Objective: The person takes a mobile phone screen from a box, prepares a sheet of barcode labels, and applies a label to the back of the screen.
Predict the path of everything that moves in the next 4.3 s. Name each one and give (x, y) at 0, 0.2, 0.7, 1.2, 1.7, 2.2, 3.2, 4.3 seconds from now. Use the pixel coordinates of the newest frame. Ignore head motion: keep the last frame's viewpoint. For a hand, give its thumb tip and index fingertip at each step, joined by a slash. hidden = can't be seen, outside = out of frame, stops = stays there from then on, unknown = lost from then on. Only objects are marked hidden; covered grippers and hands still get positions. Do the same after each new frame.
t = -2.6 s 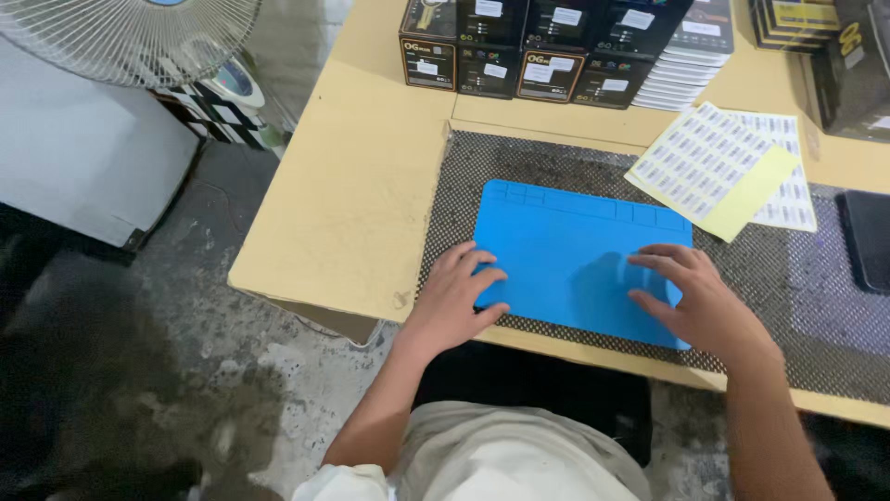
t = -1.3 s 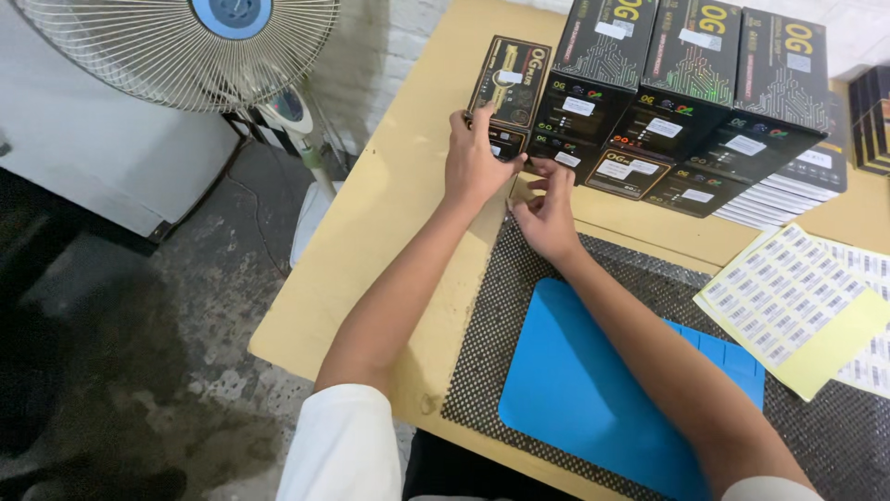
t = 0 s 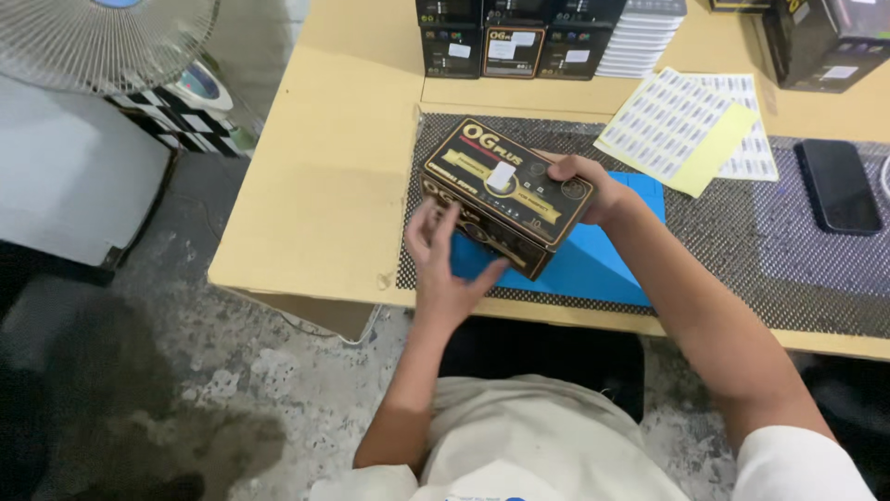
black and gold OG Plus cardboard box: (503, 195) (447, 221) (377, 210) (381, 216) (393, 206) (390, 214) (399, 201) (386, 218)
left hand: (510, 260)/(458, 203) (457, 259)/(385, 198) (414, 243)/(348, 214) (415, 246)/(357, 208) (411, 253)/(392, 223) (403, 265)/(401, 244) (402, 175)/(385, 127) (297, 221)/(317, 216)
right hand: (548, 171)/(501, 153) (486, 185)/(439, 179) (406, 152)/(408, 172) (408, 237)/(407, 158) (400, 242)/(386, 177) (412, 241)/(384, 154) (424, 230)/(418, 223) (488, 257)/(487, 217)

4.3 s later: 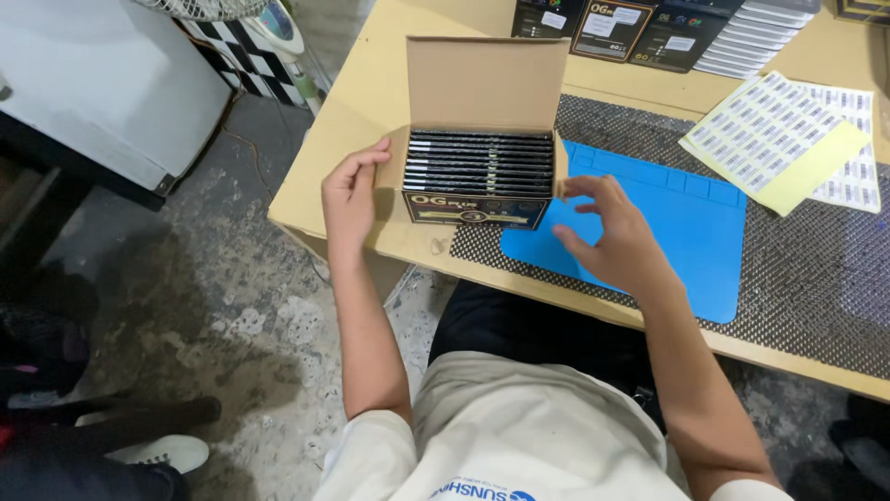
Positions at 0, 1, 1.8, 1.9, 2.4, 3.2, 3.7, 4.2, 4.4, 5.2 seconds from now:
black and gold OG Plus cardboard box: (480, 160) (468, 162) (475, 161) (482, 152) (551, 144) (504, 141) (486, 142) (485, 142) (487, 146) (483, 156)
stack of black OG Plus screen packs: (478, 163) (446, 168) (457, 168) (464, 155) (539, 162) (663, 172) (561, 154) (559, 160) (561, 164) (557, 169)
left hand: (370, 160)/(390, 157) (490, 243)/(474, 202) (484, 244)/(476, 207) (477, 232)/(446, 190) (511, 174)/(479, 135) (427, 155)/(437, 143) (437, 136)/(452, 130) (412, 133)/(452, 133) (413, 135)/(454, 135) (425, 144)/(458, 142)
right hand: (556, 228)/(565, 186) (453, 167)/(485, 157) (456, 217)/(465, 153) (467, 190)/(464, 142) (541, 144)/(532, 122) (672, 152)/(649, 165) (565, 132)/(568, 137) (566, 135)/(582, 169) (599, 132)/(587, 145) (563, 198)/(594, 158)

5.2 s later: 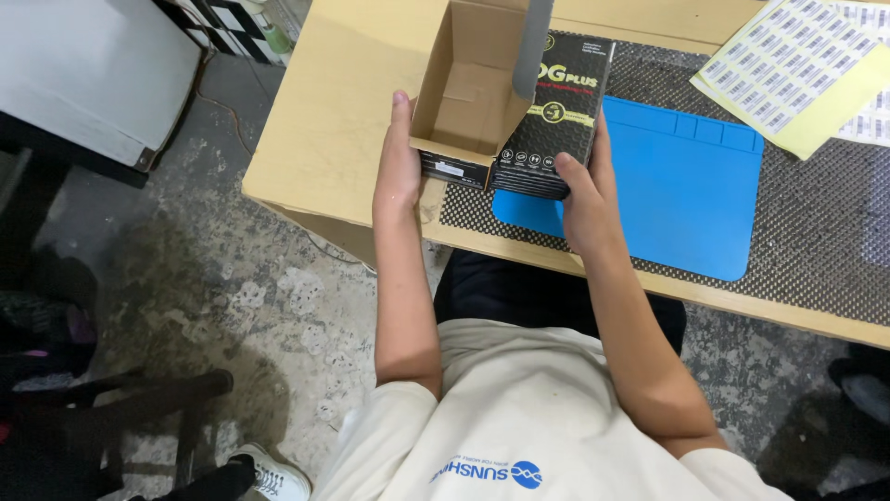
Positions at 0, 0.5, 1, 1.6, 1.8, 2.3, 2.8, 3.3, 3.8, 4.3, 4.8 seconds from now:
black and gold OG Plus cardboard box: (469, 103) (470, 97) (471, 98) (470, 97) (469, 99) (458, 93) (449, 83) stops
yellow sheet of barcode labels: (795, 78) (795, 78) (795, 78) (795, 78) (795, 78) (795, 78) (795, 78) (795, 78) (800, 64) outside (818, 450)
left hand: (402, 93)/(441, 89) (392, 95)/(439, 82) (405, 93)/(445, 80) (404, 93)/(444, 80) (403, 92)/(445, 75) (390, 97)/(432, 80) (404, 205)/(395, 186) (653, 245)/(651, 235) (657, 247)/(651, 241) (659, 242)/(657, 227) (728, 427)/(761, 319)
right hand: (561, 148)/(596, 98) (556, 174)/(599, 115) (545, 175)/(600, 111) (544, 176)/(603, 112) (544, 179)/(603, 111) (532, 188)/(591, 112) (712, 190)/(718, 158) (790, 163)/(818, 140) (784, 157)/(789, 139) (856, 168)/(851, 171) (837, 260)/(756, 271)

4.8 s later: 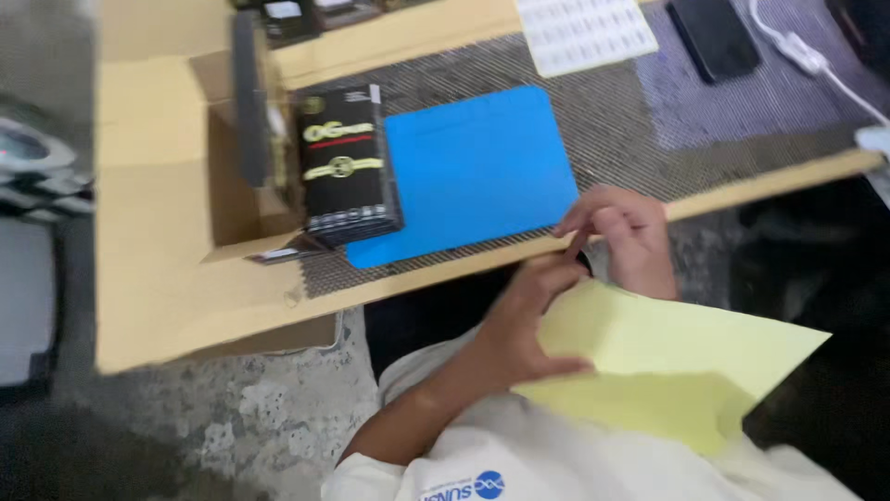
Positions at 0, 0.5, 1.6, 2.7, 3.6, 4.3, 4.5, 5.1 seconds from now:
yellow sheet of barcode labels: (661, 362) (660, 329) (524, 178) (521, 178) (514, 178) (517, 175) (520, 174) (526, 120)
left hand: (598, 376)/(584, 269) (568, 308)/(540, 226) (467, 239)/(452, 198) (440, 224)/(447, 213) (432, 220)/(443, 209) (429, 223)/(444, 211) (428, 220)/(444, 211) (526, 244)/(502, 190)
right hand: (596, 202)/(564, 230) (635, 196)/(550, 203) (545, 189)/(570, 160) (576, 169)/(579, 168) (554, 191)/(566, 172) (559, 176)/(575, 159) (559, 176)/(579, 158) (566, 164)/(580, 142)

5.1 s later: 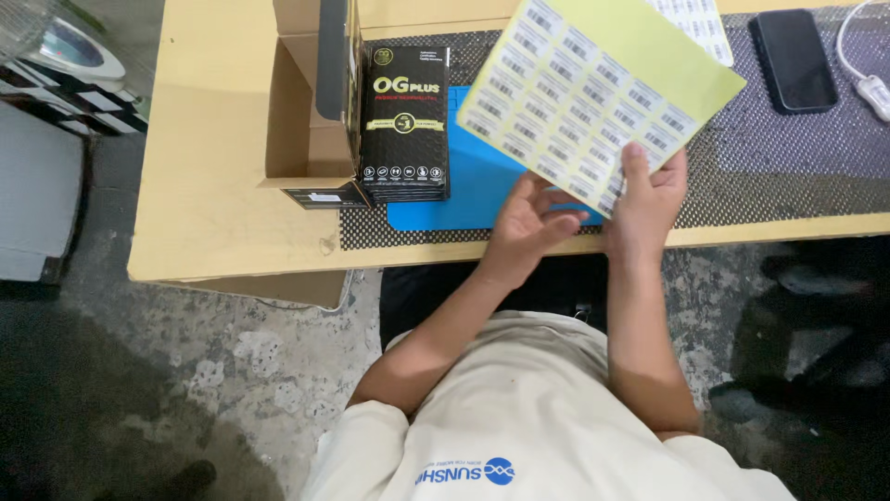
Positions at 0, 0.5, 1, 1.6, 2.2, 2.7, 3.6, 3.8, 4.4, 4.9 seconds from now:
yellow sheet of barcode labels: (598, 95) (571, 98) (570, 147) (577, 142) (570, 146) (565, 143) (586, 139) (585, 140) (581, 137) (558, 132)
small white barcode label: hidden hidden hidden hidden (573, 213) (619, 210) (708, 242) (712, 242) (703, 244) (703, 244)
left hand: (577, 221)/(559, 164) (552, 167)/(551, 149) (542, 172)/(559, 160) (580, 211)/(557, 170) (579, 217)/(557, 190) (569, 221)/(553, 185) (564, 217)/(551, 176) (564, 218)/(551, 177) (562, 213)/(550, 171) (558, 223)/(544, 180)
right hand: (632, 147)/(651, 126) (592, 191)/(727, 129) (574, 210)/(575, 198) (587, 212)/(581, 205) (580, 223)/(570, 215) (613, 210)/(618, 205) (702, 250)/(709, 230) (705, 247)/(712, 227) (617, 316)/(627, 293) (585, 200)/(587, 171)

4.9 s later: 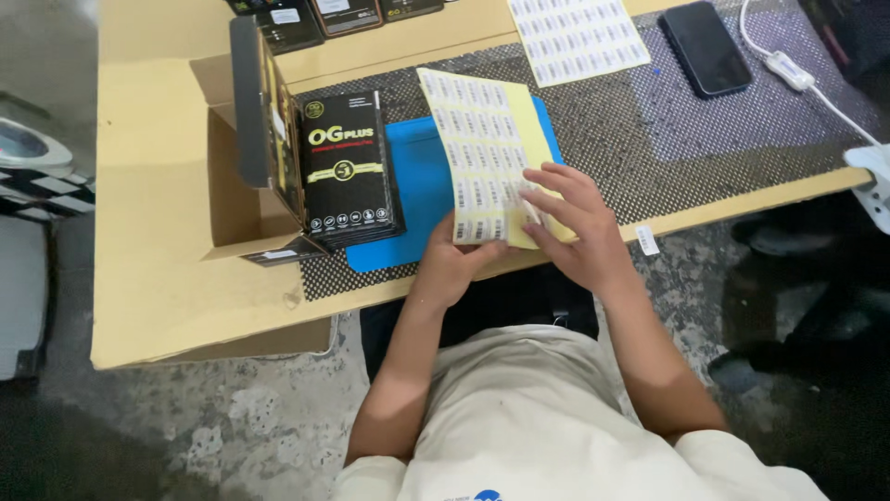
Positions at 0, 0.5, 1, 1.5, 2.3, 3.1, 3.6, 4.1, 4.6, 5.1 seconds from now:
yellow sheet of barcode labels: (489, 159) (499, 181) (496, 190) (528, 178) (524, 180) stops
small white barcode label: hidden hidden (534, 221) (588, 195) (638, 232) stops
left hand: (508, 243)/(489, 203) (515, 244)/(511, 217) (509, 249)/(523, 233) (504, 232)/(497, 203) (501, 216)/(502, 211) (502, 217)/(503, 203) (501, 219)/(499, 203) (507, 212)/(502, 193) (500, 221)/(499, 205) (499, 224)/(500, 194)
right hand: (525, 221)/(520, 194) (523, 230)/(519, 225) (534, 243)/(523, 218) (590, 205)/(600, 198) (640, 245)/(641, 221) (634, 246)/(636, 226) (618, 264)/(630, 240) (611, 273)/(624, 241) (605, 281)/(606, 263) (513, 250)/(519, 226)

